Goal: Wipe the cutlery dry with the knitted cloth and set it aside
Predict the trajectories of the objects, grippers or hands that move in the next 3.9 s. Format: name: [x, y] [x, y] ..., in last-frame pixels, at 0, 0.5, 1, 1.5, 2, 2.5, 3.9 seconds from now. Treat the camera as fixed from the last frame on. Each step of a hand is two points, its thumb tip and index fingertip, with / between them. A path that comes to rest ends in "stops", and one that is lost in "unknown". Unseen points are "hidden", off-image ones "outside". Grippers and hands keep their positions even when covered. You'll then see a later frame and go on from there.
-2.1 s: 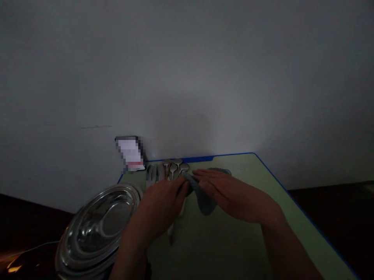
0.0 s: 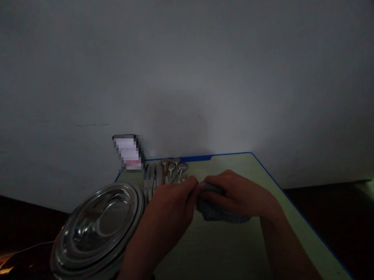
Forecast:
grey-blue knitted cloth: [219, 208] [225, 208] [218, 205] [218, 216] [233, 220] [238, 228] [244, 208]
white-handled fork: [200, 187] [200, 189] [200, 190] [199, 192] [197, 195] [200, 214] [187, 194]
left hand: [199, 188]/[195, 199] [188, 197]/[188, 205] [193, 198]/[191, 205] [193, 205]/[193, 212] [181, 202]/[179, 213] [190, 212]/[190, 220] [169, 190]/[170, 204]
right hand: [202, 197]/[206, 198] [208, 195]/[213, 200] [211, 194]/[212, 198] [202, 200]/[204, 204] [212, 213]/[217, 211] [217, 224]/[222, 220] [220, 190]/[222, 195]

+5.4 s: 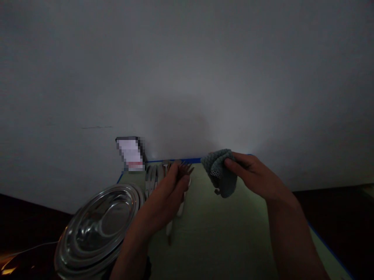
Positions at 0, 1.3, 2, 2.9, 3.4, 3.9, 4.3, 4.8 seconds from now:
grey-blue knitted cloth: [220, 171] [217, 195] [207, 211] [222, 212] [207, 222] [207, 222] [217, 219] [216, 217]
white-handled fork: [182, 175] [189, 192] [186, 203] [163, 164] [194, 175] [209, 172] [259, 167] [257, 160]
left hand: [189, 177]/[190, 180] [191, 196]/[187, 206] [192, 206]/[187, 213] [165, 174]/[165, 179] [197, 186]/[192, 207] [204, 193]/[199, 201] [215, 208]/[213, 207] [212, 207]/[210, 206]
right hand: [222, 163]/[213, 167] [212, 184]/[209, 187] [201, 205]/[196, 205] [205, 189]/[209, 194] [194, 175]/[187, 176] [210, 170]/[204, 176] [255, 169]/[256, 172] [257, 162]/[257, 166]

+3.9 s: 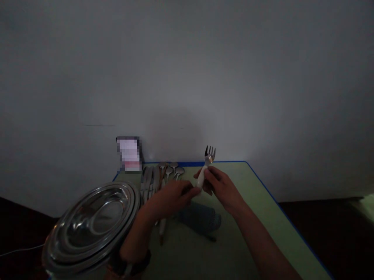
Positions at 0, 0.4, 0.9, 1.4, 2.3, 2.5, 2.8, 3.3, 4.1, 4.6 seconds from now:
grey-blue knitted cloth: [200, 219] [209, 219] [209, 218] [197, 215] [205, 196] [204, 197] [214, 201] [214, 210] [221, 193] [214, 202]
white-handled fork: [204, 171] [251, 172] [250, 166] [254, 173] stops
white-handled fork: [183, 194] [183, 194] [183, 194] [183, 194] [183, 194] [188, 199] [195, 181] [206, 209] [212, 209] [212, 209]
left hand: [199, 191]/[193, 199] [209, 209]/[207, 208] [206, 207]/[203, 207] [181, 191]/[183, 189] [185, 203]/[180, 199] [185, 201]/[181, 198] [189, 182]/[188, 185] [201, 195]/[198, 203] [198, 200]/[201, 203] [205, 206]/[202, 217]
right hand: [205, 169]/[199, 175] [247, 174]/[249, 178] [249, 168]/[250, 172] [207, 195]/[204, 187] [208, 205]/[210, 187] [205, 215]/[206, 194] [222, 189]/[220, 190] [225, 191]/[217, 190] [231, 188]/[229, 179] [216, 194]/[213, 193]

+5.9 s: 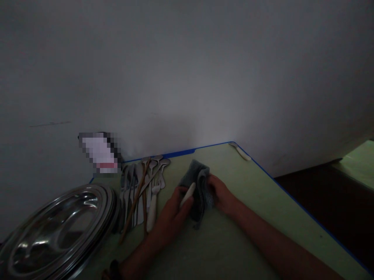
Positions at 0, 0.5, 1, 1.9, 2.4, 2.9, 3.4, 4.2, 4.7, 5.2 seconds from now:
grey-blue knitted cloth: [198, 191] [200, 193] [201, 197] [188, 184] [190, 183] [191, 185] [191, 182] [192, 185] stops
white-handled fork: [189, 193] [189, 194] [189, 196] [182, 187] [183, 188] stops
left hand: [192, 198]/[193, 196] [191, 194]/[194, 205] [193, 197]/[197, 203] [185, 188]/[186, 200] [187, 189]/[188, 200] [187, 189]/[189, 200] [189, 190]/[193, 196] [190, 191]/[192, 201] stops
right hand: [200, 181]/[197, 177] [200, 180]/[193, 175] [198, 185]/[195, 178] [186, 168]/[186, 172] [187, 167]/[186, 170] [187, 168]/[187, 174] [192, 161]/[188, 171] [188, 170]/[188, 174] [191, 168]/[190, 172] [191, 164]/[189, 172]

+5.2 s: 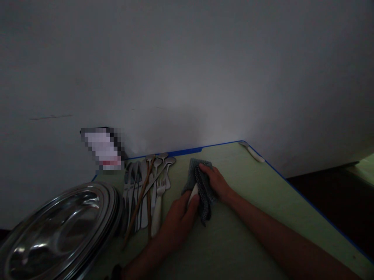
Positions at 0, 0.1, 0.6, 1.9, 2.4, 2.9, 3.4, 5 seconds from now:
grey-blue knitted cloth: [200, 187] [200, 187] [201, 187] [201, 188] [202, 189] [202, 188] [201, 187] [198, 202]
white-handled fork: [194, 191] [194, 191] [195, 190] [195, 191] [195, 191] [194, 191] [193, 190] [189, 201]
left hand: [199, 194]/[201, 205] [199, 194]/[201, 206] [199, 195]/[201, 206] [199, 196]/[201, 205] [199, 196]/[201, 207] [200, 195]/[201, 206] [197, 194]/[198, 203] [189, 215]/[187, 197]
right hand: [199, 164]/[197, 172] [199, 164]/[196, 172] [200, 164]/[196, 170] [196, 173]/[196, 174] [201, 173]/[199, 174] [201, 172]/[198, 173] [200, 170]/[198, 173] [198, 187]/[196, 183]

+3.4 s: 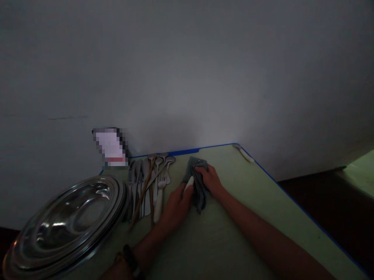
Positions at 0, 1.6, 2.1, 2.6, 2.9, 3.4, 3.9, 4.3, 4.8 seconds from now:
grey-blue knitted cloth: [197, 181] [194, 193] [195, 195] [195, 196] [194, 195] [194, 189] [190, 192] [193, 198] [194, 198]
white-handled fork: [190, 183] [186, 191] [187, 195] [187, 195] [187, 195] [188, 197] [186, 199] stops
left hand: [193, 185]/[194, 194] [186, 202]/[185, 189] [188, 204]/[187, 188] unknown
right hand: [196, 167]/[195, 169] [195, 180]/[193, 177] [192, 178]/[190, 178] [192, 180]/[190, 180] [191, 178]/[188, 180] [200, 171]/[193, 176] [190, 181]/[188, 178] [191, 181]/[187, 180] [190, 183]/[187, 183]

